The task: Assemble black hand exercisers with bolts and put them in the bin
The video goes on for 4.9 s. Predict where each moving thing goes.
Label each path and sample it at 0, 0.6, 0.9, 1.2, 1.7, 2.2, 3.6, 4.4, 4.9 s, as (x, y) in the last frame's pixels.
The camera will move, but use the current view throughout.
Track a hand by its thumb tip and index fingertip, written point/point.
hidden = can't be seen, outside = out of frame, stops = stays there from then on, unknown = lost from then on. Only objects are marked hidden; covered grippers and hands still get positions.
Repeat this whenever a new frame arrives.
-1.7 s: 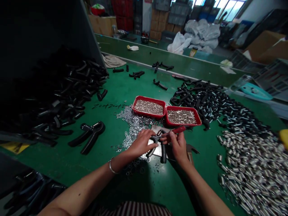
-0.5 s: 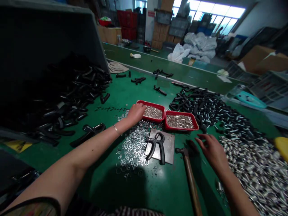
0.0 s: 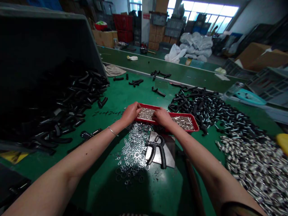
left hand: (142, 109)/(141, 109) (158, 144)/(156, 145) (158, 145)/(156, 144) (156, 148)/(159, 144) (153, 143)/(156, 142) (147, 131)/(150, 131) (153, 150)/(156, 143) (162, 145)/(162, 146) (160, 133)/(160, 134)
right hand: (154, 117)/(155, 118) (156, 114)/(156, 114) (165, 128)/(164, 129) (164, 145)/(163, 146) (159, 146)/(158, 147) (159, 145)/(160, 146) (165, 143)/(165, 144) (176, 159)/(174, 163) (192, 183)/(192, 172)

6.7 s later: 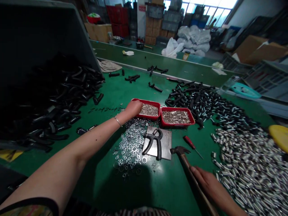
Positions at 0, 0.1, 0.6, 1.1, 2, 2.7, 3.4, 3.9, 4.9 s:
red-handled screwdriver: (193, 146) (192, 146) (181, 133) (174, 133) (167, 132) (174, 132) (191, 144) stops
wooden-handled claw hammer: (189, 167) (189, 170) (189, 170) (189, 170) (189, 170) hidden hidden (191, 173) (172, 140)
left hand: (141, 108)/(141, 109) (140, 106)/(141, 107) (153, 142)/(154, 142) (153, 146)/(154, 146) (152, 145)/(153, 145) (153, 140)/(153, 140) (155, 141)/(158, 138) (153, 145)/(152, 137) (153, 144)/(150, 136)
right hand: (192, 165)/(190, 173) (194, 153)/(195, 151) (178, 129)/(178, 132) (169, 133)/(170, 134) (162, 133)/(163, 132) (173, 131)/(171, 133) (172, 157)/(167, 155) (195, 187)/(189, 177) (177, 146)/(174, 146)

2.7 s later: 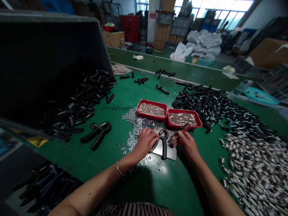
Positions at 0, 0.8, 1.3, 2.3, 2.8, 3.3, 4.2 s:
black hand exerciser: (161, 140) (162, 141) (162, 140) (161, 141) (140, 131) (103, 130) (105, 131)
red-handled screwdriver: (181, 132) (198, 145) stops
wooden-handled claw hammer: hidden hidden (197, 173) (179, 139) (183, 151) (187, 164) (187, 164)
left hand: (159, 138)/(160, 139) (162, 139)/(165, 138) (159, 143)/(158, 136) (159, 143)/(157, 135) (130, 135)/(129, 135) (115, 138)/(120, 133) (139, 133)/(140, 132)
right hand: (180, 131)/(178, 133) (177, 156)/(173, 154) (200, 187)/(194, 178) (183, 145)/(180, 146) unknown

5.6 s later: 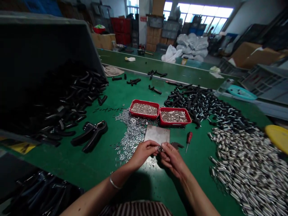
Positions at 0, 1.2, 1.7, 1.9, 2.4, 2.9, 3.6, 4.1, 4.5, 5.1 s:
steel coil spring: (160, 148) hidden hidden hidden (159, 150) (172, 152) (165, 149) (130, 122) (132, 121) (124, 121)
black plastic exerciser handle: hidden hidden hidden hidden (111, 92) (139, 133) (159, 163) (131, 130) (131, 129) (130, 134)
bunch of black plastic handles: hidden (69, 118) (114, 109) stops
left hand: (160, 148)/(159, 147) (78, 115)/(66, 106) (115, 108)/(114, 105) (104, 97)/(104, 97) (115, 93)/(112, 86) (137, 126)/(139, 122) (166, 158)/(167, 162) (135, 125)/(135, 126) (136, 124)/(139, 125) (129, 121)/(131, 124)

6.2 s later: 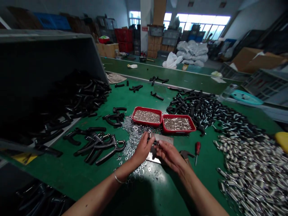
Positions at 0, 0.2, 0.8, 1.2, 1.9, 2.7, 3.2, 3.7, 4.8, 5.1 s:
steel coil spring: (149, 134) (151, 134) (151, 133) (153, 133) (158, 138) (157, 139) (156, 136) (157, 139) (169, 144) (169, 144)
black plastic exerciser handle: (153, 148) (155, 147) (153, 149) (156, 150) (157, 157) (158, 153) (158, 150) (161, 153) (158, 145) (158, 145)
black-knobbed adjusting bolt: hidden hidden hidden (223, 126) (169, 152) (164, 151) (164, 146) (165, 149) hidden hidden
left hand: (155, 137)/(155, 137) (156, 137)/(156, 138) (157, 135)/(157, 138) (160, 135)/(159, 138) (164, 142)/(164, 143) (161, 143)/(160, 145) (161, 138)/(162, 139) (162, 142)/(163, 143) (173, 123)/(173, 125) (172, 124)/(172, 125)
right hand: (160, 141)/(157, 143) (159, 145)/(159, 143) (194, 141)/(191, 138) (220, 128)/(222, 127) (171, 157)/(170, 153) (166, 149)/(162, 162) (165, 148)/(163, 154) (165, 152)/(165, 150) (198, 183)/(195, 174) (193, 176)/(192, 165)

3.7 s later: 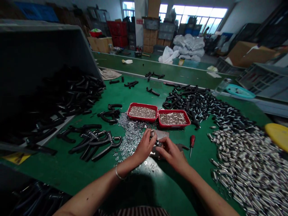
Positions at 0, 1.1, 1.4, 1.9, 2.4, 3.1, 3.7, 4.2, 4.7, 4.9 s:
wooden-handled claw hammer: (184, 158) (184, 158) (188, 159) (186, 158) (182, 156) (183, 148) (184, 148) (186, 157) stops
steel coil spring: (152, 134) (164, 138) (164, 138) (164, 139) (164, 139) (163, 140) (162, 135) (152, 135) (157, 137) hidden
black plastic exerciser handle: (155, 148) (154, 141) (154, 141) (148, 141) (156, 141) (155, 142) (152, 145) (147, 145) (151, 147) (151, 145)
left hand: (156, 137)/(157, 137) (167, 119)/(167, 120) (167, 119)/(166, 120) (173, 149)/(173, 150) (156, 134)/(156, 136) (161, 148)/(160, 131) (156, 141)/(153, 133) (146, 144)/(147, 139) (123, 149)/(123, 136) (110, 145)/(107, 136)
right hand: (158, 146)/(159, 145) (191, 173)/(189, 165) (187, 167)/(185, 157) (180, 153)/(177, 150) (179, 156)/(180, 148) (184, 155)/(182, 156) (175, 145)/(172, 145) (153, 149)/(154, 153) (153, 142)/(156, 142) (151, 137)/(151, 138)

